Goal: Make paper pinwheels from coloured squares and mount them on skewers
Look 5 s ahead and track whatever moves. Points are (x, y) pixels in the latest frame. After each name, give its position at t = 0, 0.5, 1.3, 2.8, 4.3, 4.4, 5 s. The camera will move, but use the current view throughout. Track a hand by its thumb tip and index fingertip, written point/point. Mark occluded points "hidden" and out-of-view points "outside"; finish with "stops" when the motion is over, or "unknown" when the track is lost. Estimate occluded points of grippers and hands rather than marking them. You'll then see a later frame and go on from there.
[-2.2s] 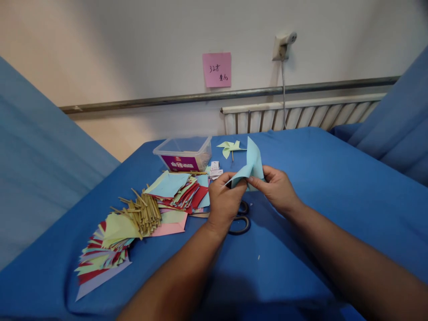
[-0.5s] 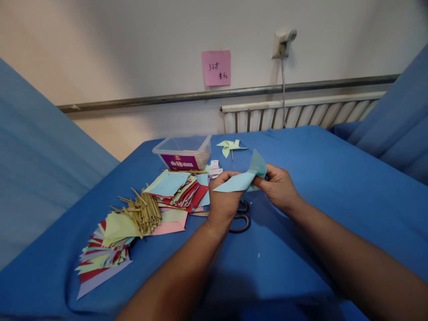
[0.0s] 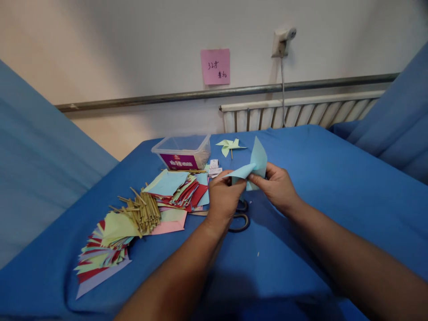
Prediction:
light blue paper pinwheel: (251, 169) (246, 169) (246, 172) (232, 173) (225, 176) (232, 173) (254, 187)
left hand: (249, 177)/(245, 177) (249, 174)/(245, 172) (247, 178)/(245, 178) (238, 174)/(236, 171) unknown
right hand: (247, 176)/(247, 170) (249, 174)/(245, 171) (245, 178)/(247, 176) (241, 191)/(237, 177) (242, 197)/(235, 186) (251, 179)/(251, 168) (256, 180)/(257, 177)

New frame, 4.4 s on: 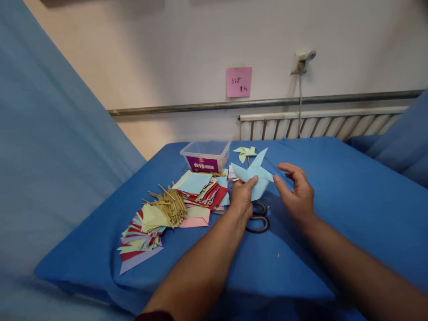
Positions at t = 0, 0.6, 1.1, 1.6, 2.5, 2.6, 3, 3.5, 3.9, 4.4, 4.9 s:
light blue paper pinwheel: (255, 175) (279, 187) (283, 189) (285, 191) (262, 173) (261, 174) (266, 174) (288, 192) (291, 196) (278, 180) (271, 180)
left hand: (261, 176)/(257, 174) (274, 189)/(282, 183) (276, 190)/(283, 186) (279, 194)/(285, 190) (267, 177)/(262, 174) (266, 177)/(261, 173) (268, 180)/(267, 176) (280, 197)/(294, 192) (282, 201)/(297, 196) (280, 183)/(275, 183) (277, 184)/(271, 178)
right hand: (275, 181)/(275, 171) (280, 182)/(281, 179) (284, 185)/(286, 182) (279, 188)/(288, 179) (276, 178)/(273, 174) (277, 176)/(275, 175) (287, 171)/(286, 167) (300, 169)/(289, 167) (301, 178)/(297, 172) (287, 188)/(277, 174) (280, 179)/(278, 184)

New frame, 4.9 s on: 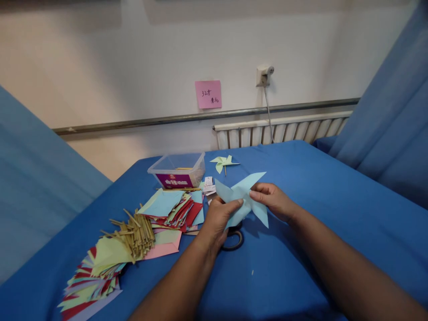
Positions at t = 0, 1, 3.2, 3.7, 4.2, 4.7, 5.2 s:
light blue paper pinwheel: (242, 196) (244, 202) (234, 184) (221, 188) (225, 187) stops
wooden skewer: hidden hidden (195, 199) (230, 199) (234, 218) (235, 214) (235, 214)
left hand: (246, 201)/(242, 193) (247, 206)/(244, 196) (224, 191)/(227, 190) (224, 191)/(220, 188) (230, 192)/(226, 193) (229, 190)/(226, 190) (228, 189)/(225, 188)
right hand: (250, 194)/(249, 199) (251, 198)/(247, 200) (200, 200)/(203, 201) (240, 190)/(239, 192) (229, 197)/(229, 207) stops

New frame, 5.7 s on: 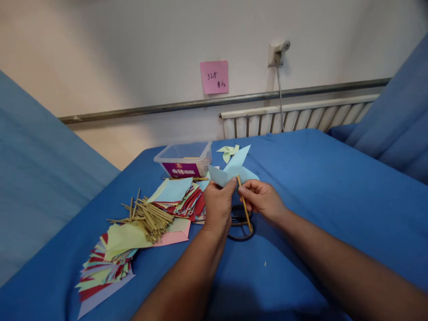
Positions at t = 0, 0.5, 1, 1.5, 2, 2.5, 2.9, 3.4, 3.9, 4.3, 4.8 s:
wooden skewer: (244, 203) (244, 201) (243, 201) (243, 201) (242, 200) (238, 198) (239, 196) (239, 195) (240, 196) (240, 195) (239, 201)

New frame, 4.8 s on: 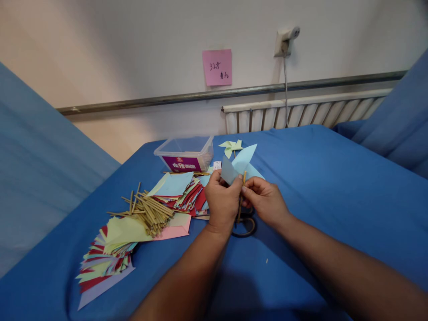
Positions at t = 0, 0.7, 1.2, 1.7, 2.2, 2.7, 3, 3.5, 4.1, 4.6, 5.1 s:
wooden skewer: (241, 197) (241, 192) (243, 190) (245, 191) (245, 190) (245, 188) (244, 189) (244, 190) (243, 191) stops

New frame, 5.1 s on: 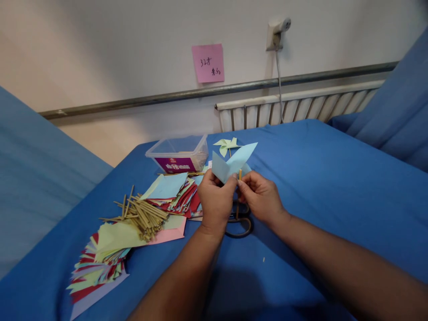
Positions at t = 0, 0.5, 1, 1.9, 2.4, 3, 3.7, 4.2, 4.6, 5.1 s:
light blue paper pinwheel: (233, 166) (233, 165) (234, 164) (232, 166) (232, 166) (231, 167) (230, 169) (228, 169) (234, 173) (235, 175)
wooden skewer: (239, 193) (238, 193) (239, 193) (238, 192) (238, 192) (238, 193) (241, 188) (241, 189) (250, 203) (247, 205)
right hand: (237, 181)/(240, 189) (236, 180)/(239, 189) (237, 181)/(240, 189) (237, 184)/(237, 186) (238, 183)/(237, 187) (237, 182)/(239, 187) (239, 186)/(241, 188) (240, 180)/(243, 180) (242, 177)/(243, 172) (241, 181)/(245, 175)

